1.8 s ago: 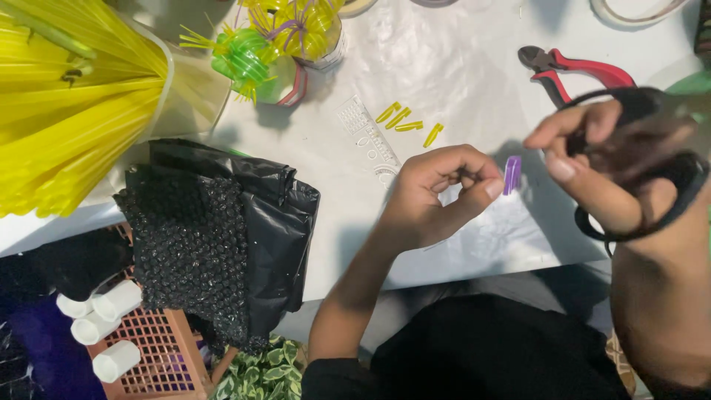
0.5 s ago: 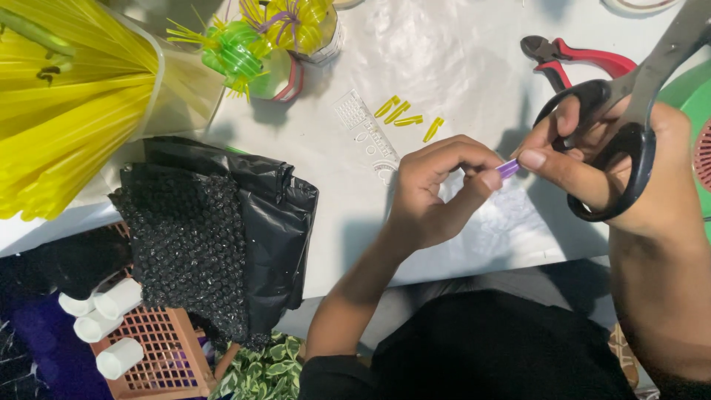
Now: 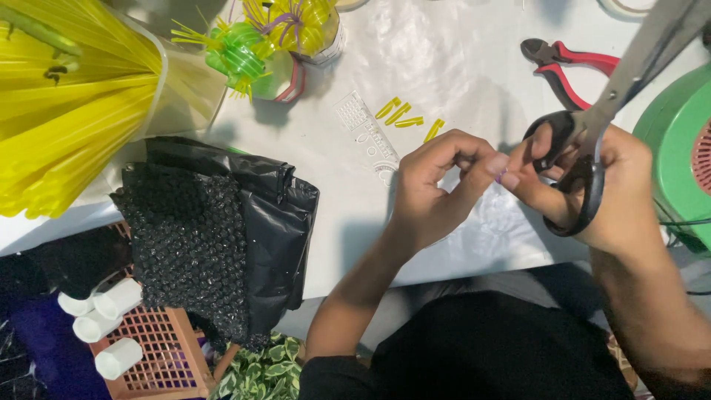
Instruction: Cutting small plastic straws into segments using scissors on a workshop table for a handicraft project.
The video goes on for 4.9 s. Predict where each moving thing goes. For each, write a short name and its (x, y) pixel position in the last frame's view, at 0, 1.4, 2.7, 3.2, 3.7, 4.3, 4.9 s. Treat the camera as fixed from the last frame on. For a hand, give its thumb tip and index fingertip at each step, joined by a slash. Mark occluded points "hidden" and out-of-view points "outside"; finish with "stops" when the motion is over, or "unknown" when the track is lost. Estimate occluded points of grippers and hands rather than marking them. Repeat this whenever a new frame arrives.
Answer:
black-handled scissors: (598, 116) (635, 98) (515, 218) (518, 219) (517, 218) (517, 218) (511, 220)
short purple straw piece: (501, 174) (512, 166) (501, 152) (501, 152) (501, 152) (498, 153) (491, 161)
left hand: (498, 158)/(495, 171) (506, 165)/(504, 176) (498, 158)/(496, 164) (500, 158)/(498, 165) (500, 159)/(496, 166) (497, 161)/(494, 166) (480, 150)/(482, 160)
right hand: (503, 175)/(536, 159) (515, 151)/(558, 137) (521, 266)/(500, 266) (521, 268)/(501, 267) (519, 258)/(501, 270) (514, 258)/(506, 273) (507, 263)/(501, 273)

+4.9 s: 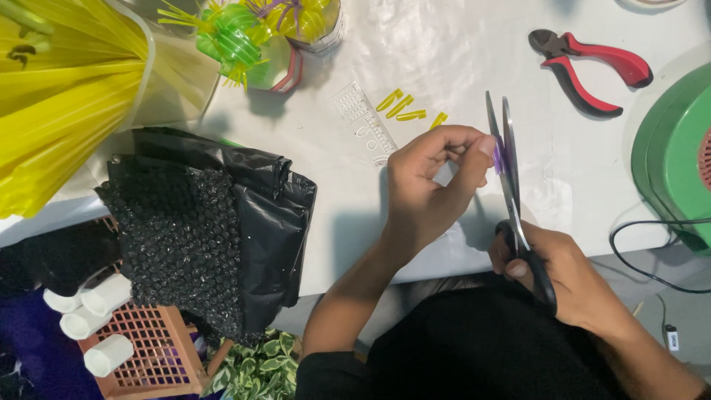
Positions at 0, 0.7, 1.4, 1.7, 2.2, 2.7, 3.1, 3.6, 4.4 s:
right hand: (510, 260)/(502, 269) (515, 260)/(507, 271) (509, 259)/(508, 272) (515, 261)/(509, 275) (523, 280)/(498, 275) (523, 273)/(503, 270) (523, 271)/(502, 269) (524, 263)/(509, 274) (516, 260)/(509, 278)

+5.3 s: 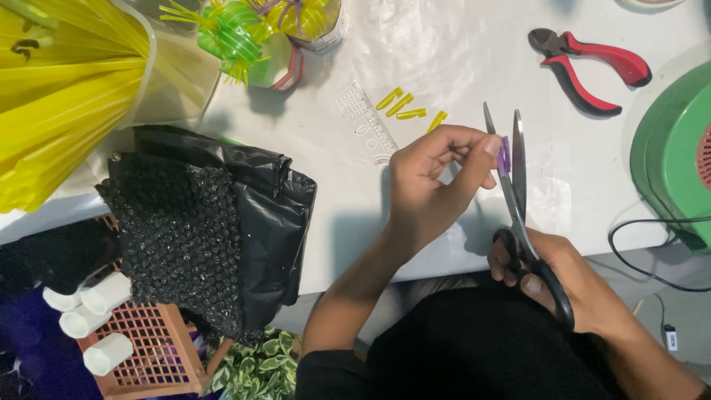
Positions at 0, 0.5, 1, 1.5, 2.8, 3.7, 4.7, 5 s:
right hand: (528, 275)/(506, 277) (524, 271)/(507, 271) (526, 266)/(507, 277) (522, 262)/(503, 282) (512, 262)/(508, 279) (525, 272)/(500, 279) (522, 267)/(500, 274) (522, 264)/(500, 281)

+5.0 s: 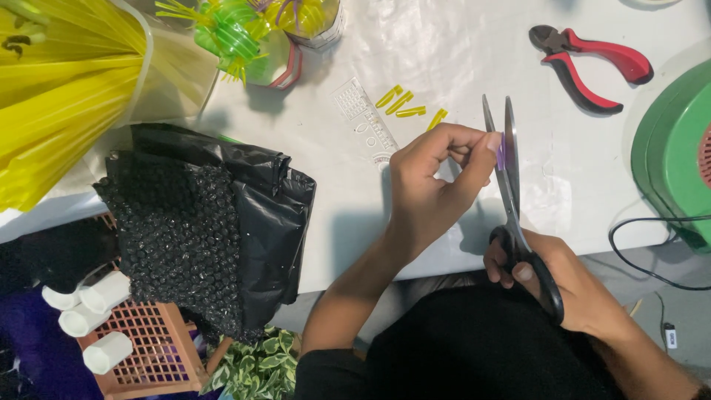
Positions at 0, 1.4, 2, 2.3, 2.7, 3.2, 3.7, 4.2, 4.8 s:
black-handled scissors: (513, 221) (510, 220) (510, 219) (516, 230) (559, 212) (523, 147) (516, 137) stops
short purple straw piece: (501, 153) (494, 152) (495, 151) (496, 148) (474, 133) (442, 125) (483, 144) (480, 138) (486, 126)
left hand: (489, 139)/(487, 156) (484, 136)/(479, 156) (484, 136)/(479, 156) (485, 135)/(480, 153) (456, 125)/(463, 129) (429, 117)/(430, 124) (483, 136)/(480, 139) (478, 127)/(475, 119) (505, 137)/(500, 112)
right hand: (521, 263)/(500, 280) (511, 263)/(502, 282) (509, 262)/(503, 278) (535, 286)/(493, 276) (539, 249)/(546, 235) (522, 199)/(586, 186) (521, 171)/(520, 141) (483, 141)/(488, 127) (498, 124)/(504, 121)

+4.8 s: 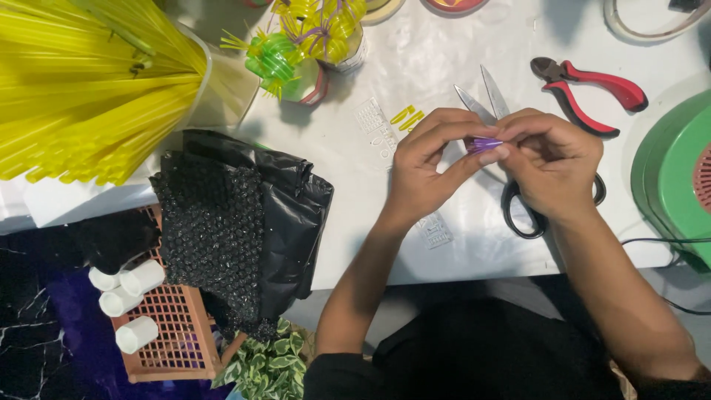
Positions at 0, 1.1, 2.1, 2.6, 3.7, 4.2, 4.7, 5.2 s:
short purple straw piece: (484, 144) (466, 128) (482, 132) (492, 135) (490, 135) (470, 145) (485, 140) (488, 139)
left hand: (498, 154)/(493, 132) (466, 137)/(476, 126) (485, 133)/(491, 122) (492, 140)/(497, 123) (484, 138)/(487, 133) (477, 144)/(476, 144) (483, 147)/(489, 131) (488, 143)/(487, 116)
right hand: (498, 143)/(504, 141) (486, 152)/(497, 141) (494, 130)/(498, 124) (492, 134)/(503, 127) (490, 136)/(499, 141) (475, 146)/(484, 143) (482, 139)/(488, 141) (483, 136)/(489, 142)

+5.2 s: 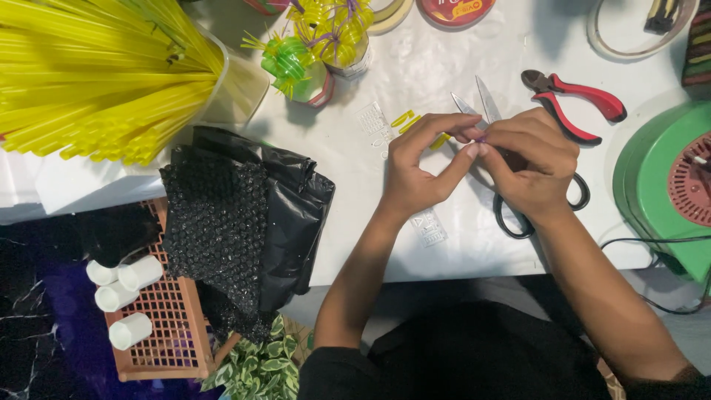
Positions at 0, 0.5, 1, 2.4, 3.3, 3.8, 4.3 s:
right hand: (474, 138)/(480, 144) (470, 143)/(481, 143) (468, 142)/(475, 142) (473, 142)/(478, 144) (482, 132)/(483, 128) stops

